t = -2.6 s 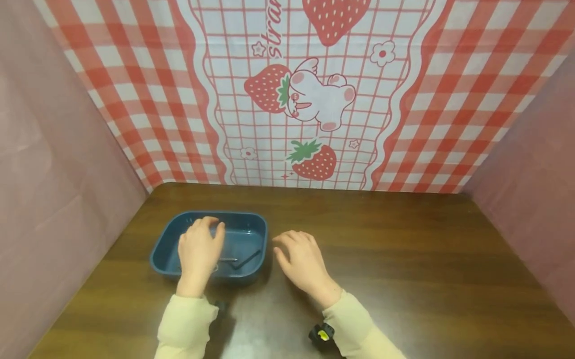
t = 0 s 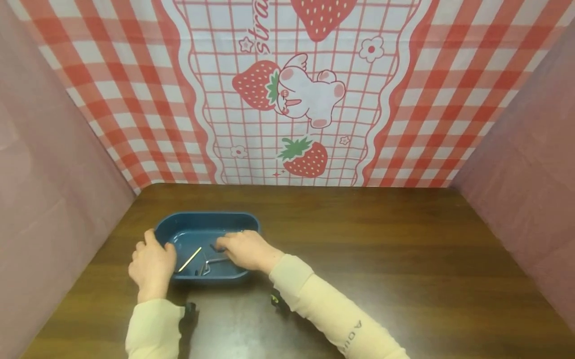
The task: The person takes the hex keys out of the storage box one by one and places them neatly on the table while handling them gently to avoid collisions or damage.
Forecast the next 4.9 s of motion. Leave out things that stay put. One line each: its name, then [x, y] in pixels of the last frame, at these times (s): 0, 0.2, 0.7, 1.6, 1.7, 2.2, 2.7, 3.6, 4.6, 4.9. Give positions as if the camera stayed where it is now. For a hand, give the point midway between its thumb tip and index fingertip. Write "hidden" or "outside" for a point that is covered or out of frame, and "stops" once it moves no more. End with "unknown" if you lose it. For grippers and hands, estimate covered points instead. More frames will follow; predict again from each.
black hex key: [216, 248] [216, 248] [223, 246] [265, 236] [269, 237] [283, 245] [282, 259] [277, 263] stops
right hand: [229, 249] [229, 248] [236, 247] [271, 240] [276, 240] [290, 249] [287, 263] stops

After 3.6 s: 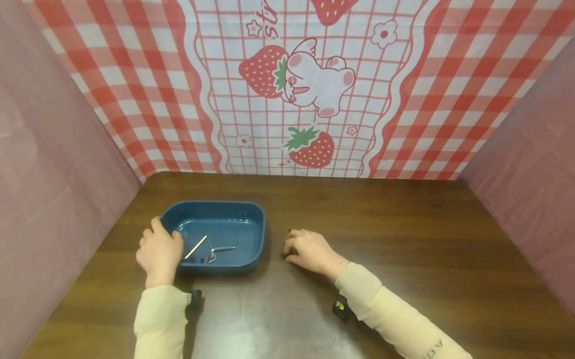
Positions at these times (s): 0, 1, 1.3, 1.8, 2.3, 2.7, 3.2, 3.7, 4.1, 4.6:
right hand: [292, 257] [291, 256] [291, 256] [290, 256] [287, 253] [280, 233] [246, 231] [232, 242] [231, 250] [240, 248]

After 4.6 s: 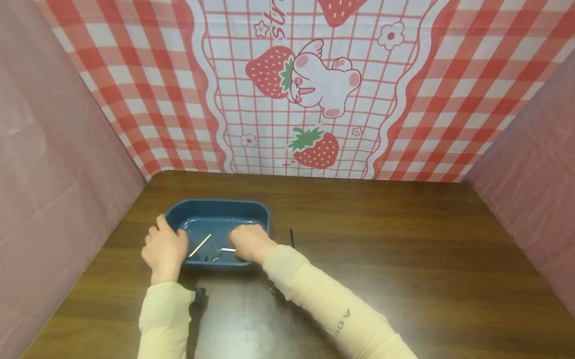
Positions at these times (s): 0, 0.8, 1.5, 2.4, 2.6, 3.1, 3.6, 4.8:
thick silver hex key: [228, 250] [225, 252] hidden [228, 237] [236, 236] [247, 232] [268, 231] [300, 251]
right hand: [244, 247] [241, 244] [234, 235] [235, 228] [239, 223] [250, 214] [270, 212] [301, 235]

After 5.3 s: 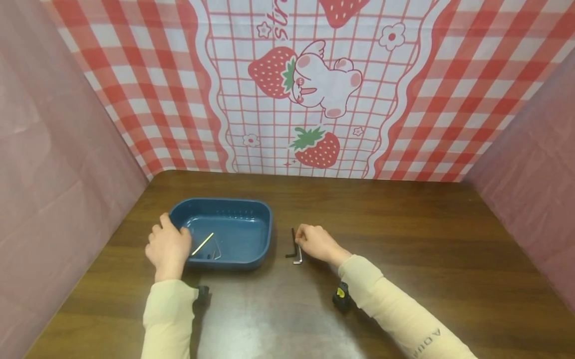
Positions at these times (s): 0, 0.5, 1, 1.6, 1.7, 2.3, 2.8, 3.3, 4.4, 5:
thin silver hex key: [218, 249] [218, 249] [218, 249] [218, 249] [218, 249] [218, 249] [218, 249] [218, 249] [222, 245] [220, 235]
left hand: [180, 221] [180, 221] [180, 221] [180, 221] [180, 221] [178, 226] [177, 227] [172, 228] stops
right hand: [302, 239] [303, 238] [302, 239] [303, 235] [303, 234] [280, 220] [247, 230] [231, 239] [236, 249] [235, 243]

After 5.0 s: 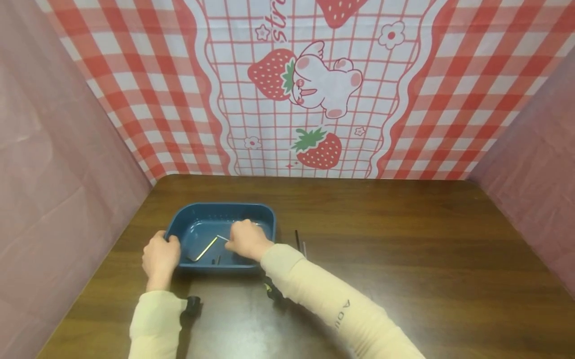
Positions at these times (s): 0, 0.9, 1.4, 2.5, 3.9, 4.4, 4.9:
thin silver hex key: [223, 238] [229, 237] [237, 241] [245, 245] [284, 230] [298, 243] [310, 250]
right hand: [238, 246] [242, 241] [244, 241] [249, 237] [290, 220] [303, 230] [314, 238]

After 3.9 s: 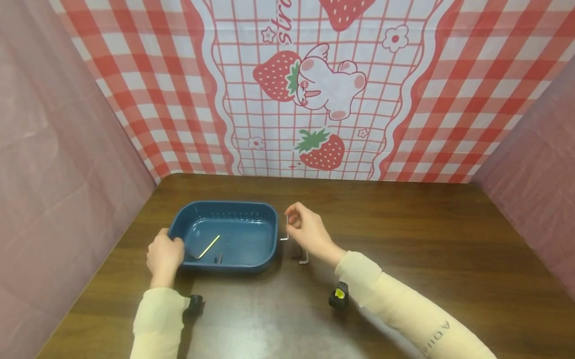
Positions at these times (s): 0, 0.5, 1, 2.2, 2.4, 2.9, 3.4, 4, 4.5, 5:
thin silver hex key: [287, 229] [300, 243] [312, 249] [313, 258] stops
right hand: [292, 220] [305, 230] [316, 238] [319, 248] [319, 248] [318, 248] [318, 249] [305, 235] [284, 224] [258, 229]

